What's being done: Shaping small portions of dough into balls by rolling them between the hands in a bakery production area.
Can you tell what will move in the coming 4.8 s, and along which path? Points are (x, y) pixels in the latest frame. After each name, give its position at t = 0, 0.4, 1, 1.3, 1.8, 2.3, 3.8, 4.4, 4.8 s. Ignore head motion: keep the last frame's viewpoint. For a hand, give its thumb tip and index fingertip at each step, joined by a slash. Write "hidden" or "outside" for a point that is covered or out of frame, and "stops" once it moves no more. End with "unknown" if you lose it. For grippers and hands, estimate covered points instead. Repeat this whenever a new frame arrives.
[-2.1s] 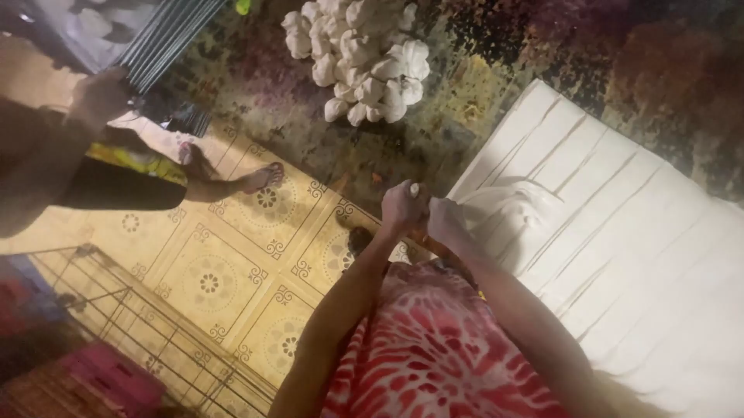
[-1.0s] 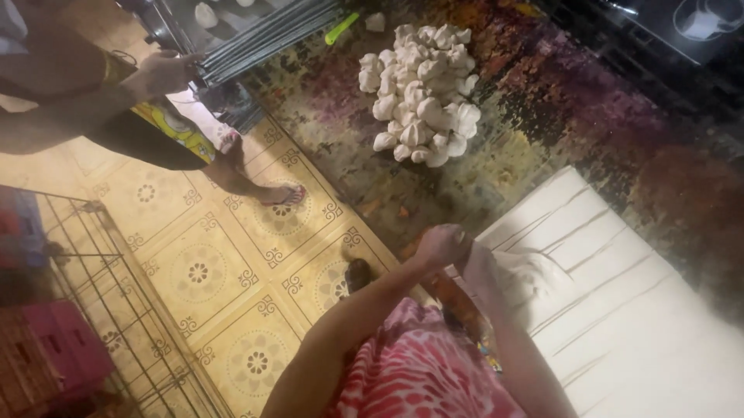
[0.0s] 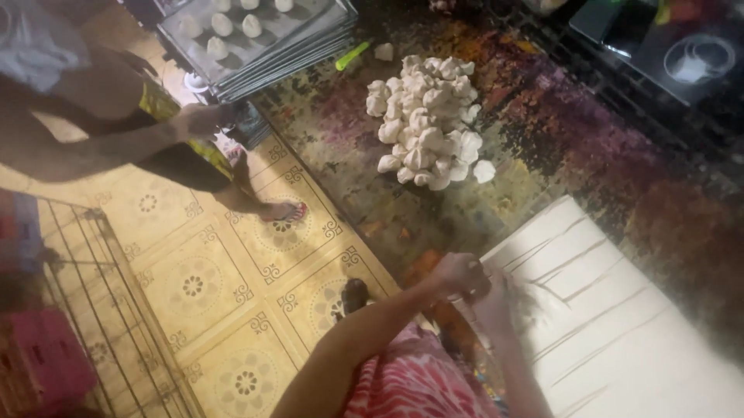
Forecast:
long dough strip: (502, 290) (504, 291) (498, 295) (501, 295) (497, 291) (487, 286) (440, 248) (422, 258) (405, 251)
small dough piece: hidden (468, 255) (493, 151) stops
left hand: (480, 275)/(480, 269) (483, 271)/(477, 265) (476, 272)/(475, 275) (497, 285)/(498, 272) (496, 286)/(487, 264) (478, 276)/(480, 262) (436, 222)/(431, 177) (402, 235)/(396, 244) (391, 230)/(387, 236)
right hand: (479, 269)/(474, 263) (477, 282)/(471, 280) (485, 301)/(486, 293) (491, 297)/(502, 276) (485, 281)/(480, 280) (458, 296)/(478, 260) (404, 249)/(424, 240) (418, 268)/(438, 242) (402, 264)/(419, 263)

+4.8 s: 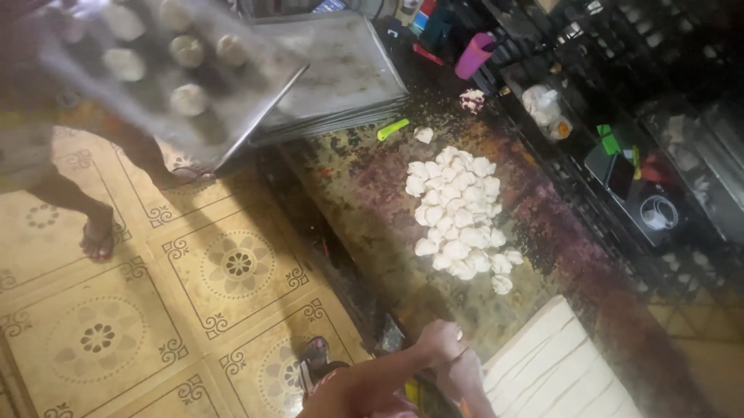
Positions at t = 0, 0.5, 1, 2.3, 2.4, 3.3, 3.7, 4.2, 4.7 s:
long dough strip: (463, 358) (464, 346) (448, 347) (448, 346) (475, 326) (453, 345) (450, 339) (450, 338) (466, 389)
left hand: (467, 342)/(455, 344) (460, 314)/(461, 312) (439, 336)/(439, 336) (472, 298)/(466, 275) (482, 301)/(475, 260) (455, 328)/(448, 343) (453, 323)/(444, 340) (475, 289)/(467, 278) (465, 384)/(465, 370)
right hand: (448, 366)/(459, 364) (447, 353)/(453, 351) (442, 357)/(440, 324) (441, 334)/(443, 329) (465, 322)/(471, 311) (438, 357)/(457, 328) (440, 355)/(443, 341) (443, 350)/(452, 347) (483, 371)/(485, 353)

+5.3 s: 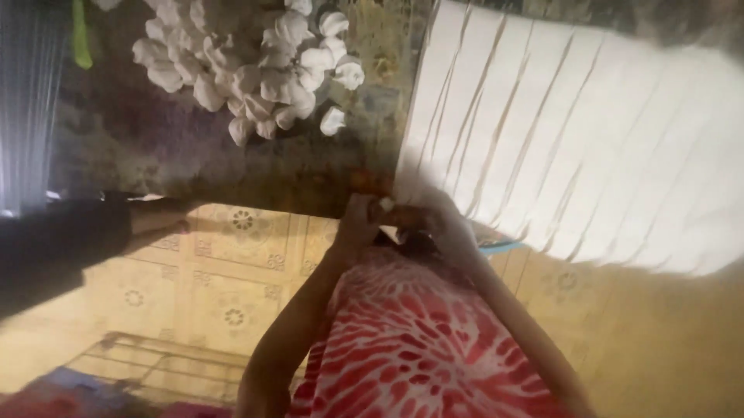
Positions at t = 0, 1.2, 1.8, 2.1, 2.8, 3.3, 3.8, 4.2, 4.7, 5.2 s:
long dough strip: (428, 99) (382, 118) (351, 175) (424, 182) (435, 155) (435, 163) (451, 164) (452, 161) (463, 160) (479, 161)
left hand: (379, 206)/(373, 198) (340, 100)/(329, 87) (330, 176)/(308, 169) (390, 217)/(365, 201) (351, 194)/(320, 166) (378, 225)/(369, 213) (371, 194)/(372, 204) (369, 204)/(335, 160) (373, 188)/(369, 196) (385, 192)/(369, 179)
right hand: (423, 212)/(425, 190) (380, 165)/(423, 132) (390, 209)/(392, 199) (483, 204)/(481, 173) (359, 192)/(363, 167) (384, 241)/(367, 212) (389, 209)/(393, 201) (365, 206)/(363, 196) (393, 223)/(388, 220) (381, 187)/(376, 191)

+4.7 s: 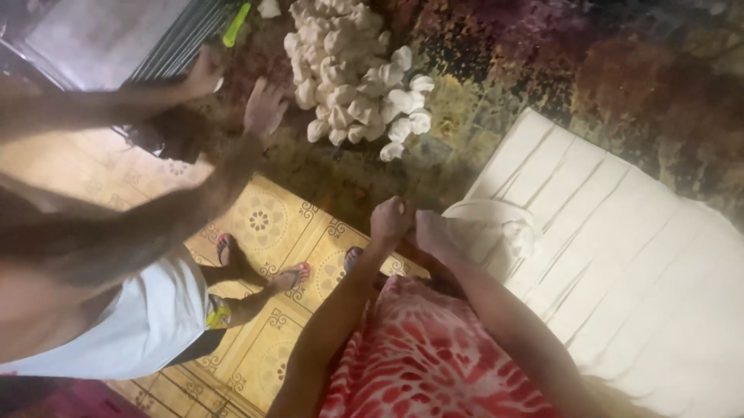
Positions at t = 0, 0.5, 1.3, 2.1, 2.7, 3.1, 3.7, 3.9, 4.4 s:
long dough strip: (488, 214) (502, 220) (497, 218) (499, 230) (501, 230) (495, 232) (469, 235) (452, 212) (461, 227)
left hand: (409, 202)/(402, 210) (419, 207)/(409, 194) (414, 197)/(405, 207) (436, 214)/(434, 216) (433, 203)/(423, 170) (448, 222)/(448, 215) (425, 178)/(408, 173) (428, 175)/(418, 157) (454, 220)/(451, 211)
right hand: (418, 230)/(415, 228) (418, 201)/(410, 207) (416, 243)/(418, 239) (438, 230)/(437, 219) (428, 209)/(436, 193) (438, 235)/(446, 225) (426, 226)/(438, 230) (435, 210)/(435, 184) (454, 214)/(454, 220)

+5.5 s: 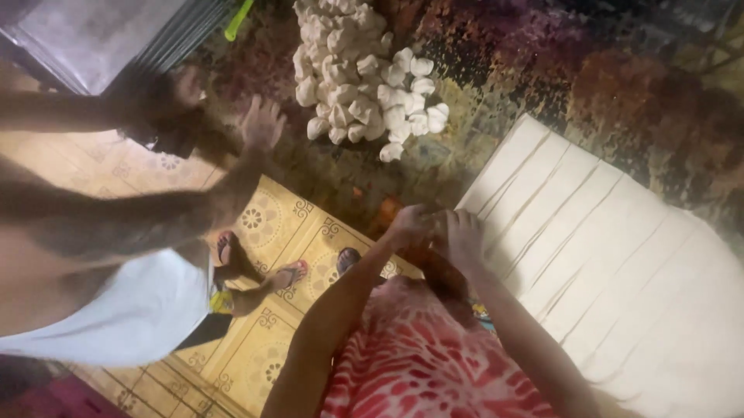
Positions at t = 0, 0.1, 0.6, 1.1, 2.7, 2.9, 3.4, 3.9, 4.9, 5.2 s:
long dough strip: (445, 230) (443, 229) (442, 224) (427, 229) hidden hidden hidden hidden hidden hidden
long dough strip: (500, 166) (500, 166) (500, 166) (500, 166) (500, 166) (500, 166) (502, 155) (410, 173) (519, 245) (506, 241)
left hand: (441, 224)/(437, 212) (443, 227)/(439, 212) (442, 207)/(432, 213) (421, 205)/(413, 212) (426, 204)/(419, 194) (456, 206)/(447, 198) (531, 126)/(525, 117) (365, 174)/(362, 153) (444, 228)/(432, 239) (438, 231)/(432, 236)
right hand: (456, 249)/(445, 214) (450, 242)/(440, 217) (434, 224)/(432, 220) (421, 235)/(424, 236) (475, 243)/(464, 235) (459, 238)/(469, 230) (450, 203)/(451, 200) (444, 201)/(481, 190) (425, 259)/(438, 232) (432, 258)/(442, 260)

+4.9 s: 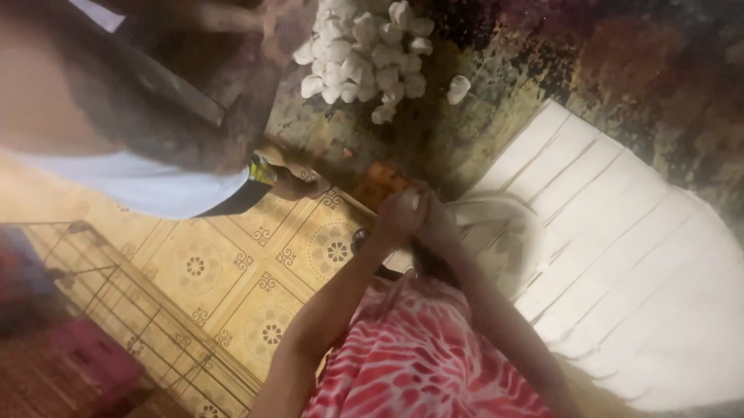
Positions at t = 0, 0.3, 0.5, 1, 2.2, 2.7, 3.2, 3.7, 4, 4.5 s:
long dough strip: (494, 207) (485, 204) (490, 207) (485, 214) (493, 228) (500, 237) (501, 233) (495, 232) (508, 235) (505, 244)
small dough piece: hidden hidden hidden hidden (422, 202) (401, 153) (447, 68) stops
left hand: (424, 189)/(412, 200) (419, 193)/(414, 198) (415, 178)/(406, 185) (432, 212)/(433, 204) (432, 199)/(429, 199) (420, 161)/(405, 147) (442, 210)/(441, 201) (435, 174)/(426, 177) (455, 215)/(451, 187) (466, 210)/(461, 208)
right hand: (401, 218)/(417, 193) (412, 220)/(424, 224) (409, 230)/(419, 226) (430, 228)/(430, 196) (421, 226)/(425, 195) (424, 213)/(421, 203) (444, 225)/(444, 204) (427, 224)/(431, 224) (455, 195)/(453, 199) (453, 228)/(464, 214)

